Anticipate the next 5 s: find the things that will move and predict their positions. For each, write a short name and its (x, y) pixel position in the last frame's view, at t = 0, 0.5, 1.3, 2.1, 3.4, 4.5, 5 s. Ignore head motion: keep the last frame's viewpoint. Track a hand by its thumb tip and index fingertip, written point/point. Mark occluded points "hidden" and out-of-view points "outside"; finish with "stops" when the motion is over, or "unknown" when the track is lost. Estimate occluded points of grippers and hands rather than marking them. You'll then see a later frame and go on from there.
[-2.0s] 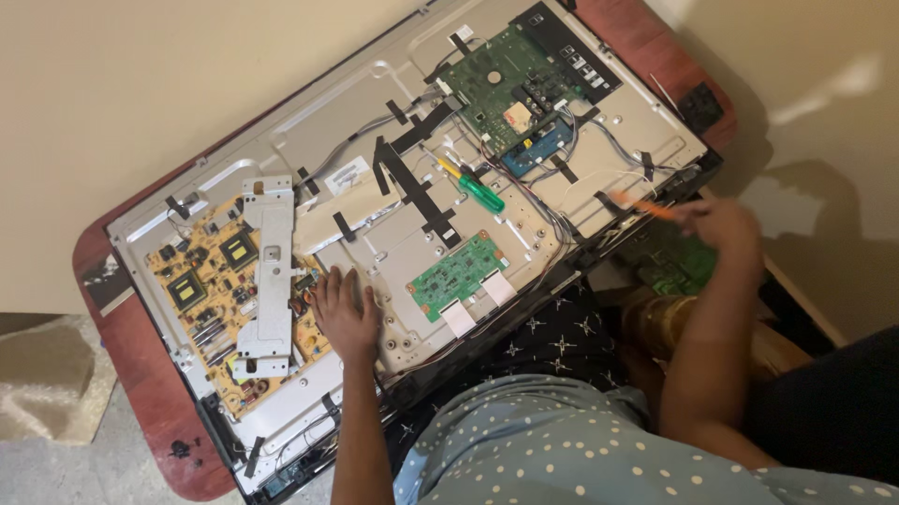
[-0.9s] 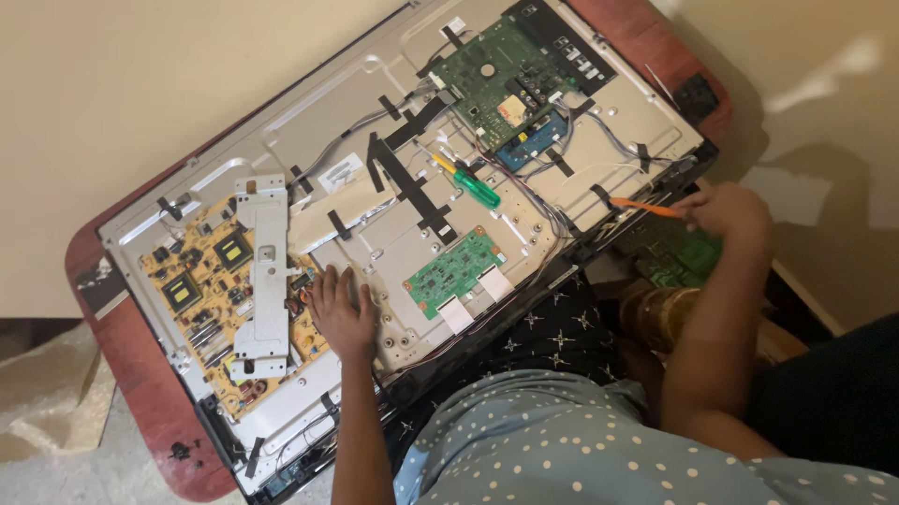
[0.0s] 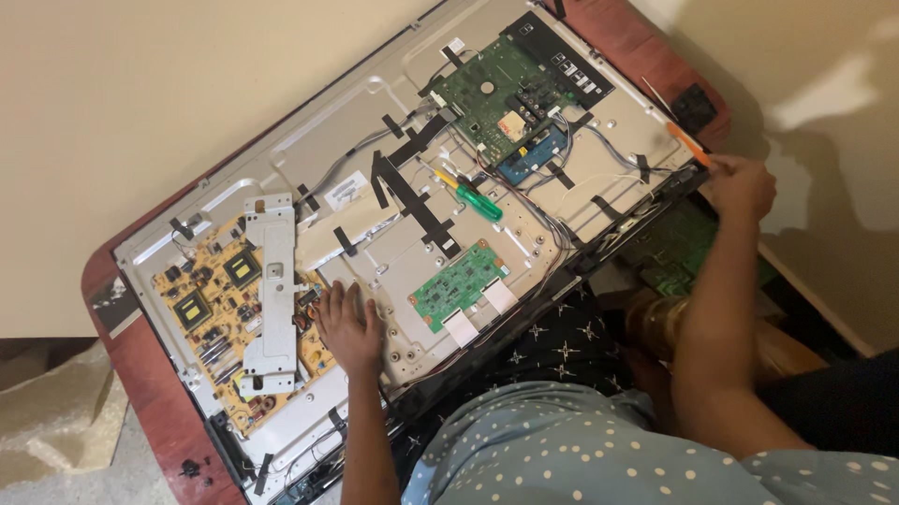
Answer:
orange toothbrush: (691, 146) (730, 161) (658, 125) (612, 102) (613, 81) (522, 14) (486, 17)
right hand: (715, 166)/(718, 157) (755, 180)/(757, 173) (674, 138)/(674, 129) (631, 115)/(629, 113) (628, 108)/(622, 82) (541, 24)/(524, 10) (495, 26)/(481, 16)

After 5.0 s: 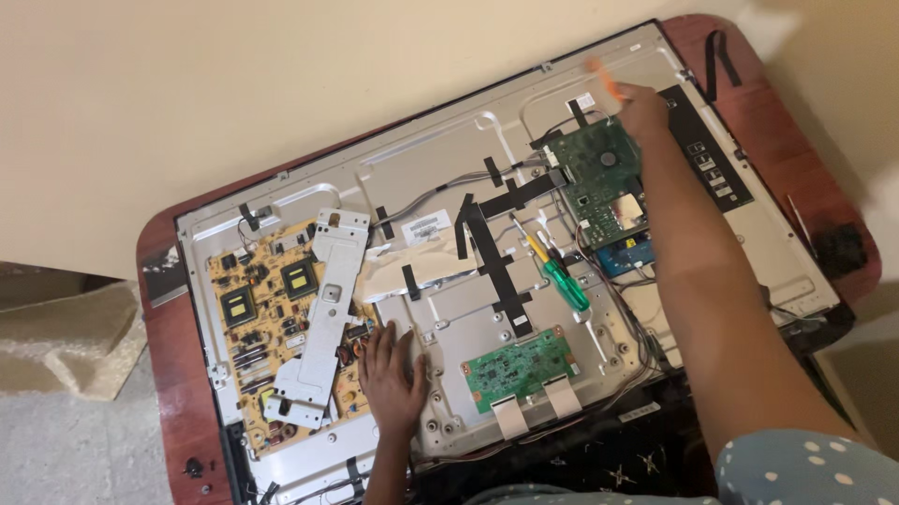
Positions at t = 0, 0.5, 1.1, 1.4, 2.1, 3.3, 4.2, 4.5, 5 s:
orange toothbrush: (610, 84) (623, 67) (574, 135) (586, 162) (594, 192) (626, 283) (617, 278) (622, 288) (624, 279)
right hand: (616, 96)/(604, 82) (630, 83)/(624, 67) (602, 157)/(585, 139) (618, 190)/(594, 163) (622, 217)/(604, 194) (662, 312)/(644, 290) (643, 304)/(631, 282) (645, 327)/(634, 290) (659, 312)/(642, 286)

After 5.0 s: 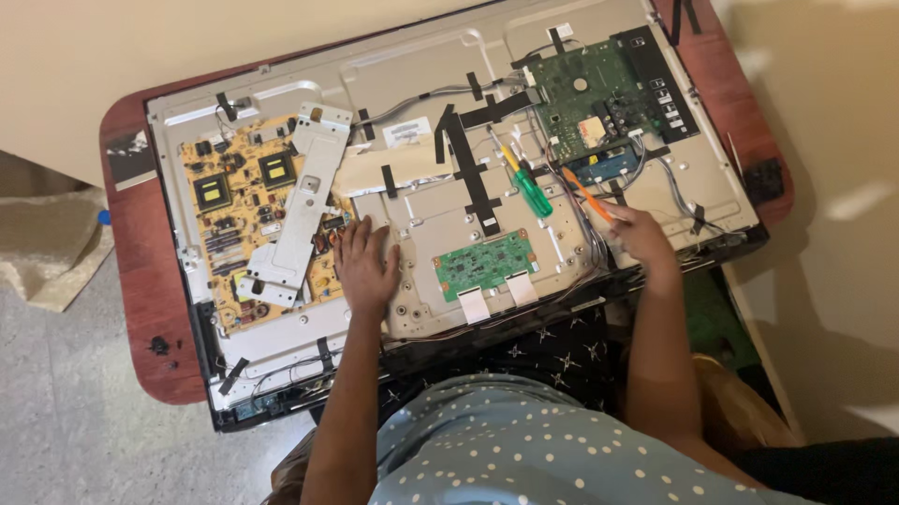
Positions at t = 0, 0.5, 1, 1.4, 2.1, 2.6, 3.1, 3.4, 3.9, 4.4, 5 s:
orange toothbrush: (590, 198) (603, 236) (594, 223) (638, 226) (693, 210) (675, 192) (731, 208) (758, 218) (745, 226) (713, 198) (634, 208)
right hand: (618, 228)/(605, 204) (651, 257)/(622, 238) (632, 245)/(613, 226) (666, 260)/(647, 240) (693, 231)/(691, 214) (698, 214)/(695, 195) (739, 225)/(742, 217) (753, 239)/(755, 232) (757, 251)/(762, 238) (720, 232)/(725, 213) (651, 231)/(646, 216)

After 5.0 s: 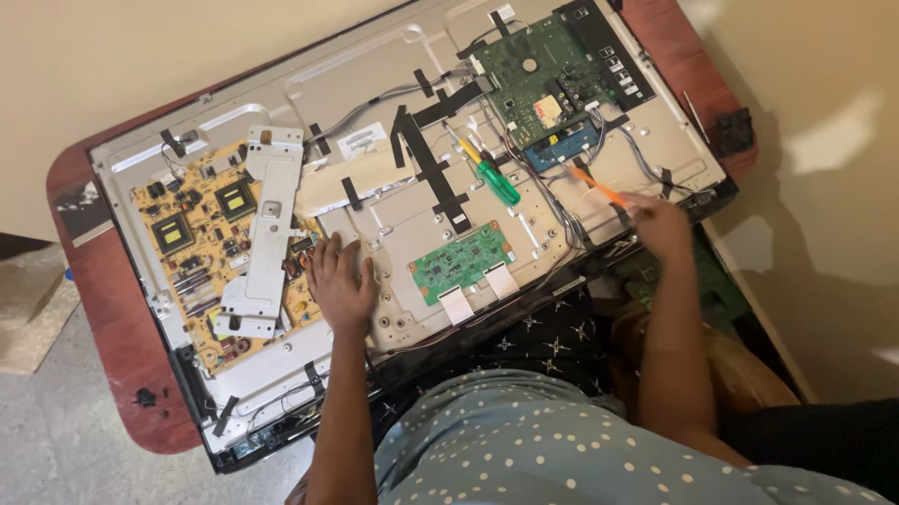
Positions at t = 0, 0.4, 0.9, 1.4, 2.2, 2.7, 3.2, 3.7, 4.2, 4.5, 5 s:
orange toothbrush: (604, 189) (636, 182) (629, 189) (665, 151) (621, 125) (615, 113) (615, 114) (571, 126) (555, 136) (569, 123) (548, 139)
right hand: (624, 210)/(617, 196) (656, 203)/(651, 186) (664, 203)/(660, 193) (666, 176)/(665, 162) (642, 146)/(639, 130) (628, 137)/(627, 117) (629, 143)/(629, 123) (603, 141)/(596, 126) (576, 157)/(569, 138) (586, 151)/(579, 130) (576, 158)/(569, 140)

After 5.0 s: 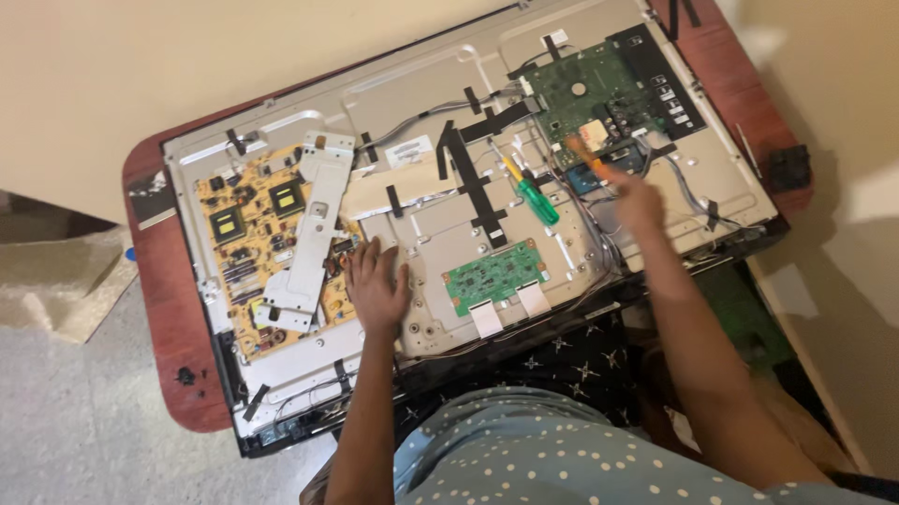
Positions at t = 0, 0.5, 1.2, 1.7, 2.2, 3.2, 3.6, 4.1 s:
orange toothbrush: (594, 163) (602, 174) (577, 174) (555, 163) (616, 199) (652, 182) (639, 179) (629, 176)
right hand: (621, 183)/(616, 165) (627, 191)/(617, 179) (600, 196)/(592, 180) (578, 189)/(568, 170) (643, 227)/(633, 208) (665, 209)/(666, 190) (655, 205)/(653, 186) (647, 202)/(646, 186)

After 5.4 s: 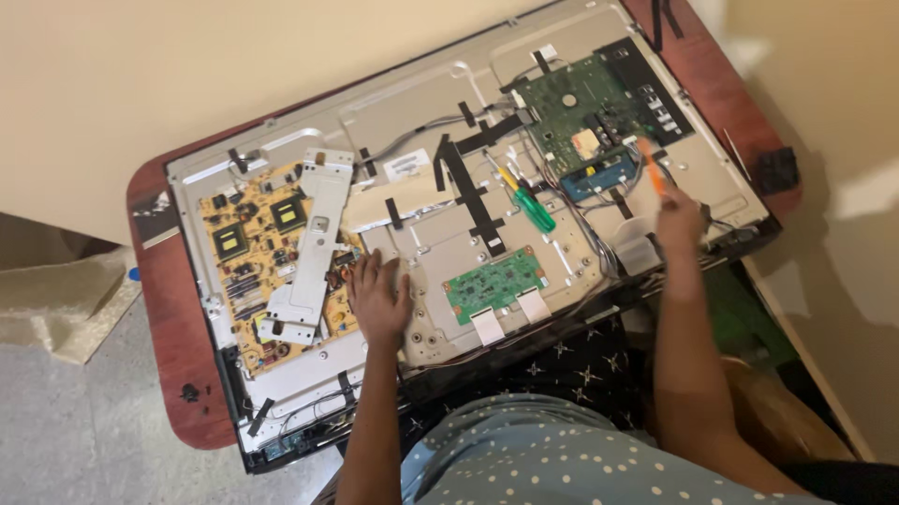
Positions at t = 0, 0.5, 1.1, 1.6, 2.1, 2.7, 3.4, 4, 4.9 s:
orange toothbrush: (655, 171) (643, 177) (593, 199) (603, 206) (593, 206) (589, 201) (626, 230) (575, 272) (620, 273)
right hand: (663, 198)/(660, 181) (660, 198)/(656, 182) (619, 217)/(613, 200) (628, 225)/(619, 208) (618, 223)/(612, 208) (609, 223)/(604, 209) (652, 248)/(644, 234) (613, 278)/(597, 267) (663, 284)/(646, 277)

